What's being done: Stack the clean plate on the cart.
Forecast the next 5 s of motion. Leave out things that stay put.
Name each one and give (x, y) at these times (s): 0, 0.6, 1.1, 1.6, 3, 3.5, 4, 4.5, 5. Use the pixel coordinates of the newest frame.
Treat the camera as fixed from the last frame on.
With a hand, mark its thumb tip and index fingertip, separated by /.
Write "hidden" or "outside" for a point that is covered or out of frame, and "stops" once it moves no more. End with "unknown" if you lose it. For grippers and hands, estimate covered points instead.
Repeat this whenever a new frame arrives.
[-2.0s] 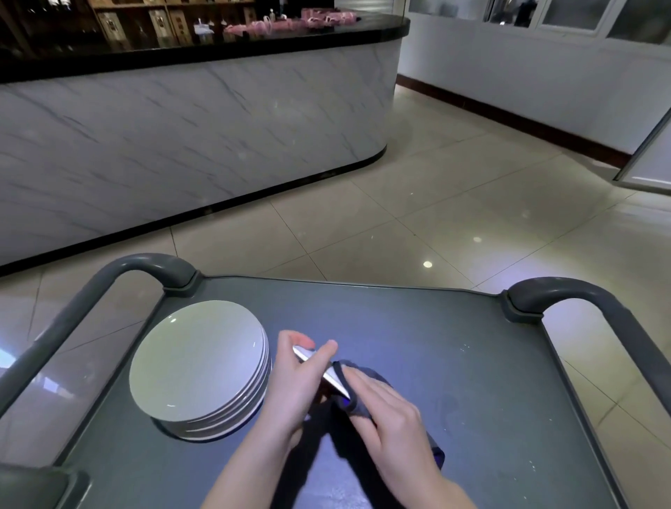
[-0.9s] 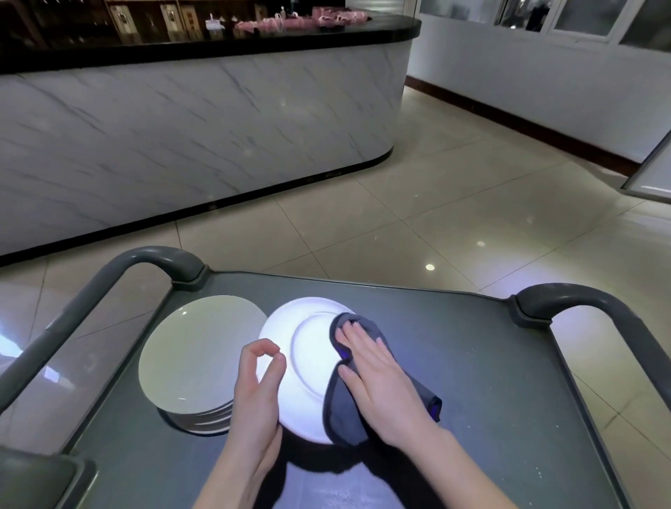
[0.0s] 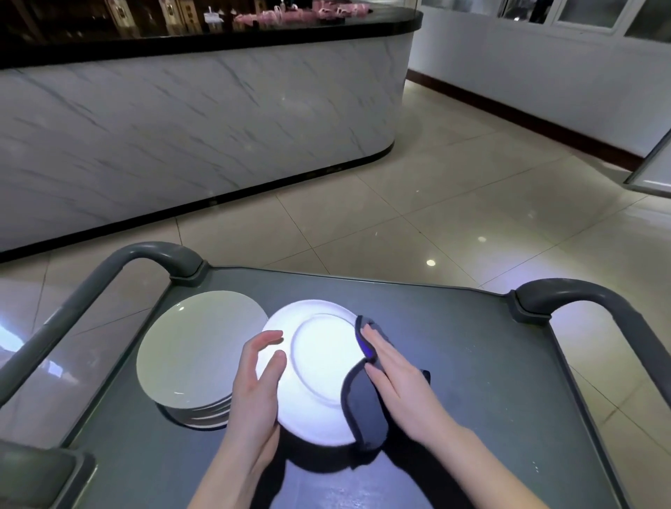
white plate: (320, 369) (323, 350) (312, 322) (262, 331) (203, 346) (203, 348) hidden hidden hidden
dark blue cloth: (372, 394) (377, 377) stops
stack of white plates: (201, 352) (201, 352) (201, 352) (201, 352) (201, 352) (201, 352) (199, 347) (193, 343) (176, 335)
left hand: (282, 356)/(285, 338) (270, 337)/(274, 318) (249, 312)/(267, 307) (199, 336)/(198, 304) (140, 349)/(155, 323) (175, 355)/(149, 317) (179, 356)/(153, 322) (170, 362)/(138, 322) (161, 349)/(130, 310)
right hand: (367, 364)/(362, 328) (381, 395)/(382, 356) (370, 311)/(361, 307) (318, 310)/(326, 324) (259, 323)/(244, 310) (246, 336)/(257, 301) (230, 344)/(263, 302) (231, 337)/(248, 297) (218, 329)/(232, 280)

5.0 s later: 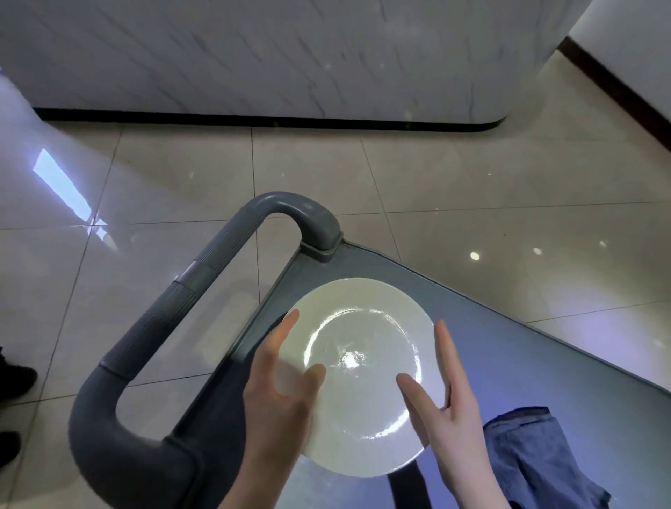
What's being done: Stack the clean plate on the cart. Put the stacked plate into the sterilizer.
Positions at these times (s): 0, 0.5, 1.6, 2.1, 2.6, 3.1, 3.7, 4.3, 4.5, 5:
right hand: (400, 377)/(441, 322) (397, 394)/(393, 361) unknown

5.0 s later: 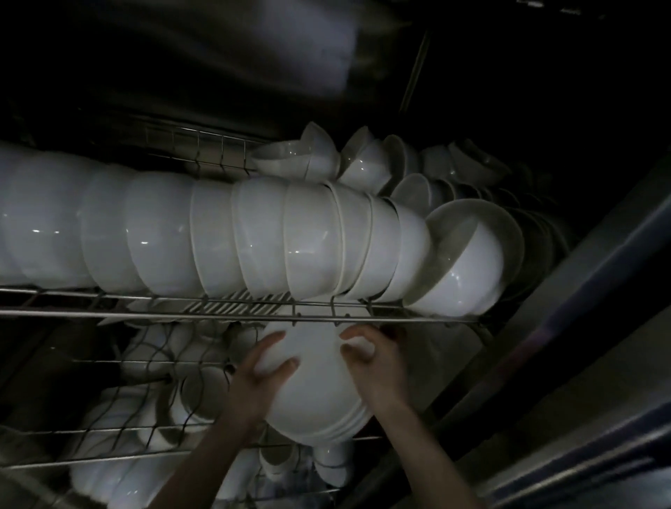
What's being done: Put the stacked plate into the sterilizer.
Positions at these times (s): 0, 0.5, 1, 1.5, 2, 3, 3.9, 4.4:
stack of white plates: (315, 374) (337, 377) (348, 375) (341, 378) (339, 383) (338, 379) (342, 384) (352, 387)
left hand: (297, 359)/(284, 332) (316, 362)/(298, 335) (324, 357)/(314, 336) (307, 362)/(295, 339) (309, 379)/(294, 340) (310, 369)/(302, 338) (305, 392)/(297, 354) (300, 401)/(290, 360)
right hand: (343, 349)/(338, 344) (365, 347)/(355, 338) (366, 339)/(355, 315) (338, 339)/(363, 306) (355, 354)/(374, 318) (354, 347)/(353, 306) (335, 362)/(356, 319) (335, 374)/(351, 331)

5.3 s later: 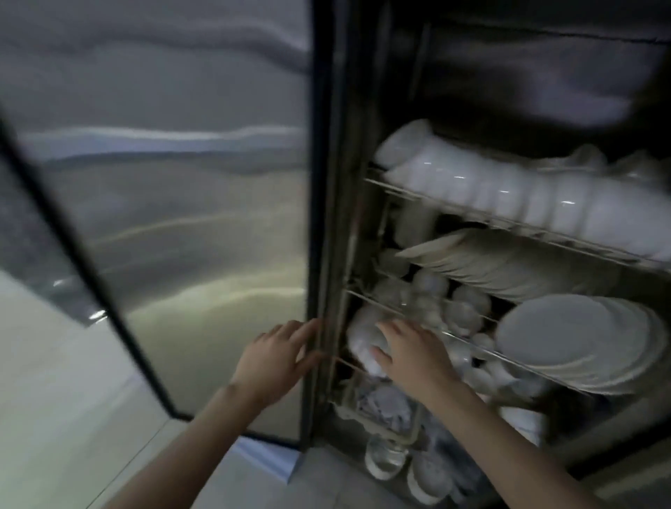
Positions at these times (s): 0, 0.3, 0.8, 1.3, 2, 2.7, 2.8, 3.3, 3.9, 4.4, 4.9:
stack of white plates: hidden hidden hidden hidden hidden hidden hidden hidden hidden outside (191, 489)
left hand: (320, 351)/(318, 317) outside unknown
right hand: (370, 343)/(374, 323) (83, 393)/(96, 360) outside unknown

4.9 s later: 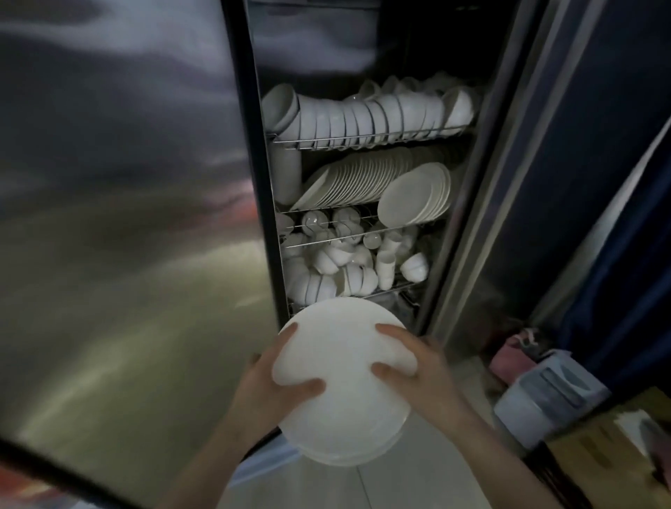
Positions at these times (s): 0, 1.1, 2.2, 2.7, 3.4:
stack of white plates: (344, 379) (387, 206) (396, 205) (386, 211) (383, 210)
left hand: (327, 388)/(296, 321) (376, 214)/(358, 192) (389, 212)/(367, 202) (373, 221)/(354, 209) (369, 227)/(354, 213)
right hand: (371, 367)/(376, 328) (399, 188)/(400, 169) (406, 181)/(400, 161) (396, 202)/(396, 184) (396, 198)/(399, 186)

